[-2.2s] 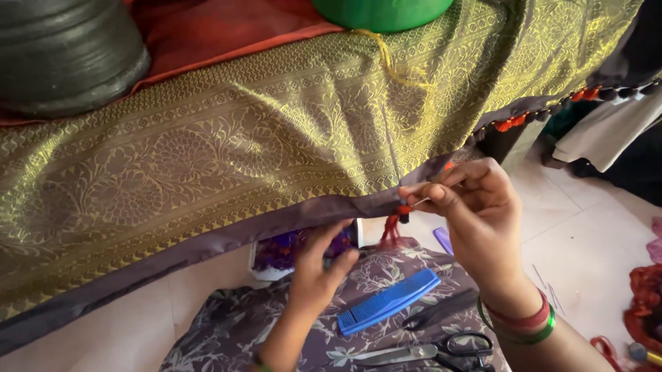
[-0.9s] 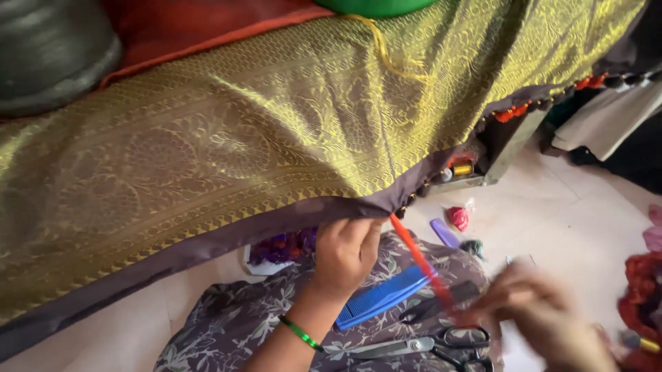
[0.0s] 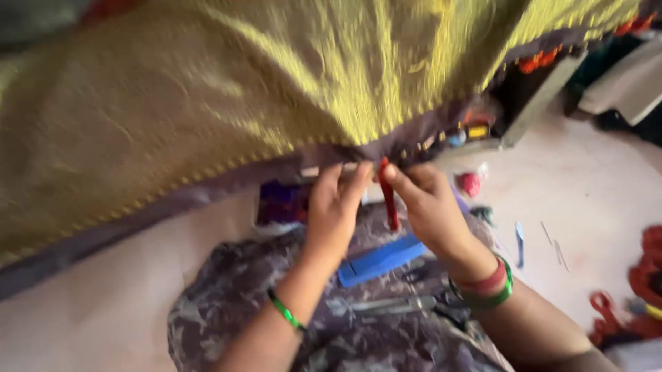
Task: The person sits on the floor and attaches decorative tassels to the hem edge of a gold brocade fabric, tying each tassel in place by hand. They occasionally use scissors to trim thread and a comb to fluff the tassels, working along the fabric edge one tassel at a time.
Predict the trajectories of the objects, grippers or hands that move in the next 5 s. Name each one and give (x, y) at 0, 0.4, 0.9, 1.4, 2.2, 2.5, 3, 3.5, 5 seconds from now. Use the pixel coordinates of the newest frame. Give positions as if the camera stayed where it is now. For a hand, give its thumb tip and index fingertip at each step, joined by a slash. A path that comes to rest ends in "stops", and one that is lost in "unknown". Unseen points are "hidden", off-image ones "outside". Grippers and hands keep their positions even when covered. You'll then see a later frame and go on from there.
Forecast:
red thread bunch: (389, 194) (382, 187) (373, 177) (377, 189) (367, 193) (367, 178) (363, 188) (360, 180) (382, 170)
blue comb: (383, 259) (383, 259) (346, 275) (443, 220) (434, 182) (437, 180) (420, 213) (408, 195) (396, 305)
left hand: (363, 171)/(368, 174) (376, 161)/(364, 187) (380, 150)/(381, 164) (381, 155)/(386, 162) (375, 154)/(379, 163) (374, 153)/(377, 165) (367, 150)/(373, 159) (372, 151)/(369, 176) (385, 174)/(392, 176)
right hand: (387, 172)/(381, 184) (406, 252)/(396, 246) (393, 274)/(383, 263) (445, 211)/(438, 209) (450, 180)/(434, 168) (445, 181)/(431, 172) (444, 210)/(426, 209) (457, 215)/(435, 196) (413, 206)/(423, 177)

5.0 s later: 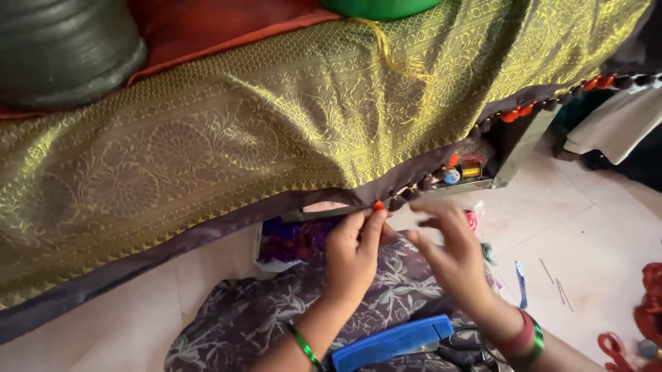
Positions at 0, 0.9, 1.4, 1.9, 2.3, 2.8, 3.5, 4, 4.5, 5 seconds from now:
red thread bunch: (380, 210) (374, 233) (387, 218) (381, 225) (377, 232) (384, 227) (396, 221) (391, 217) (399, 241) (396, 226)
gold thread strand: hidden hidden hidden hidden (381, 46) (388, 160) (384, 198) (626, 227) (403, 246) (392, 249)
right hand: (410, 243)/(418, 216) (379, 204)/(365, 211) (392, 212)/(379, 219) (456, 173)/(461, 168) (381, 78)/(365, 58) (405, 224)/(391, 219) (442, 260)/(439, 258) outside/(661, 247) (412, 258)/(417, 239) (401, 263)/(418, 248)

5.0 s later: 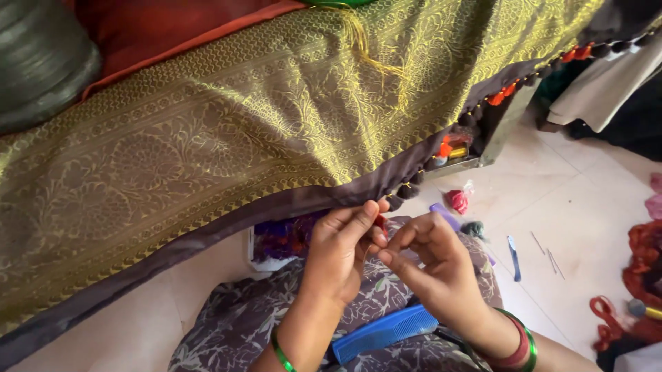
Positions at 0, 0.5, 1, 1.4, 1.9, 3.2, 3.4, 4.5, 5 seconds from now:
red thread bunch: (380, 222) (379, 221) (370, 220) (354, 245) (341, 206) (351, 213) (358, 219) (351, 221) hidden
gold thread strand: (376, 246) (376, 245) (367, 235) (376, 202) (360, 197) (356, 239) (357, 239) (376, 209) hidden
left hand: (369, 206)/(384, 208) (368, 205)/(382, 207) (368, 204)/(378, 207) (373, 219)/(367, 232) (334, 192)/(347, 195) (343, 196)/(358, 199) (353, 201)/(366, 206) (354, 205)/(360, 214) (349, 208)/(356, 209)
right hand: (387, 260)/(403, 243) (392, 253)/(399, 233) (384, 255)/(388, 234) (403, 196)/(386, 186) (390, 220)/(392, 224) (390, 246)/(391, 246) (376, 248)/(381, 249) (411, 210)/(409, 202) (336, 217)/(318, 213)

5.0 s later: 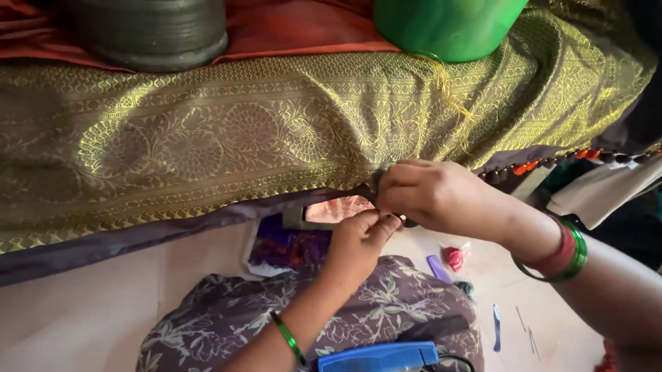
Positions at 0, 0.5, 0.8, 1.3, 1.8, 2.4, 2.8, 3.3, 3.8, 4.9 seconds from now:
red thread bunch: hidden hidden hidden (399, 214) (390, 228) (379, 245) (392, 239) (408, 232) (426, 224) (454, 201)
left hand: (395, 221)/(398, 225) (385, 212)/(385, 204) (394, 220)/(393, 222) (396, 222)/(395, 219) (389, 222)/(388, 217) (396, 224)/(397, 222) (388, 207)/(384, 206) (400, 218)/(398, 215) (402, 215)/(390, 209) (415, 222)/(415, 217)
right hand: (399, 219)/(390, 210) (391, 196)/(382, 187) (393, 201)/(389, 187) (432, 249)/(418, 238) (397, 200)/(383, 190) (437, 244)/(421, 232) (398, 199)/(384, 187) (413, 210)/(414, 208) (411, 209)/(408, 212) (440, 224)/(433, 216)

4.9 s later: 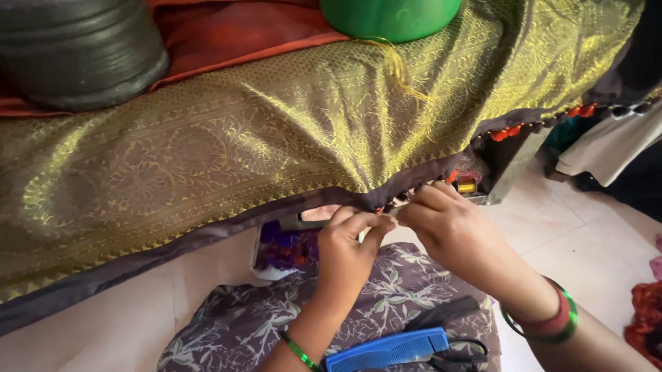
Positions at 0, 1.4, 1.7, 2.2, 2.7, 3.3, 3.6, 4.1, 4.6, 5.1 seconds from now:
gold thread strand: (391, 215) (387, 217) (393, 211) (378, 210) (387, 209) (380, 216) (374, 216) (387, 220) (384, 214) (378, 228)
left hand: (388, 224)/(387, 218) (398, 236)/(395, 228) (370, 224)/(390, 198) (370, 215)/(363, 215) (375, 215)/(374, 216) (372, 217)/(375, 218) (372, 222)/(366, 222) (383, 227)/(378, 223) (367, 215)/(359, 216) (367, 227)/(365, 226)
right hand: (410, 224)/(401, 217) (401, 221)/(403, 217) (408, 217)/(407, 215) (408, 214)/(392, 205) (412, 208)/(403, 198) (387, 219)/(390, 181) (385, 223)/(377, 208) (398, 221)/(400, 217) (407, 217)/(410, 217) (394, 236)/(392, 232)

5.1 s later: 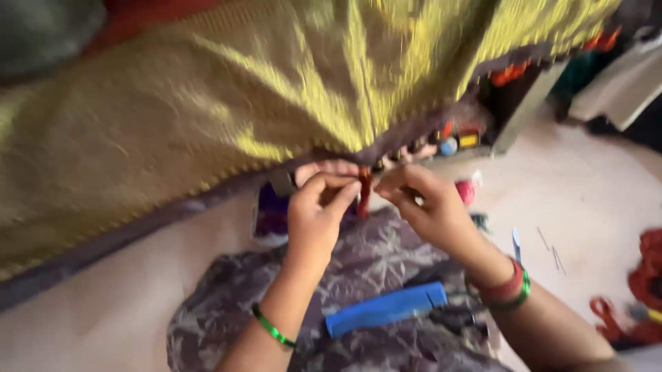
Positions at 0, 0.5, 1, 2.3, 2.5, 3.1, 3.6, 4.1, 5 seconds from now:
red thread bunch: (364, 192) (353, 192) (362, 170) (353, 184) (351, 188) (345, 195) (336, 205) (336, 213) (440, 199)
black-handled scissors: (451, 322) (451, 322) (511, 337) (476, 217) (436, 205) (363, 188) (388, 196) (389, 307) (386, 297)
gold thread strand: (368, 186) (353, 183) (361, 200) hidden hidden hidden hidden hidden hidden
left hand: (356, 185)/(354, 184) (354, 190)/(351, 187) (367, 187)/(356, 187) (351, 173)/(362, 176) (351, 183)/(359, 187) (346, 188)/(355, 191) (334, 190)/(343, 192) (331, 200)/(343, 202) (342, 176)/(330, 199)
right hand: (386, 194)/(384, 189) (444, 311)/(441, 304) outside/(532, 337) (509, 263)/(512, 227) (469, 247)/(487, 208) (427, 236)/(440, 177) (442, 227)/(445, 189) (425, 296)/(418, 291) (463, 195)/(460, 185)

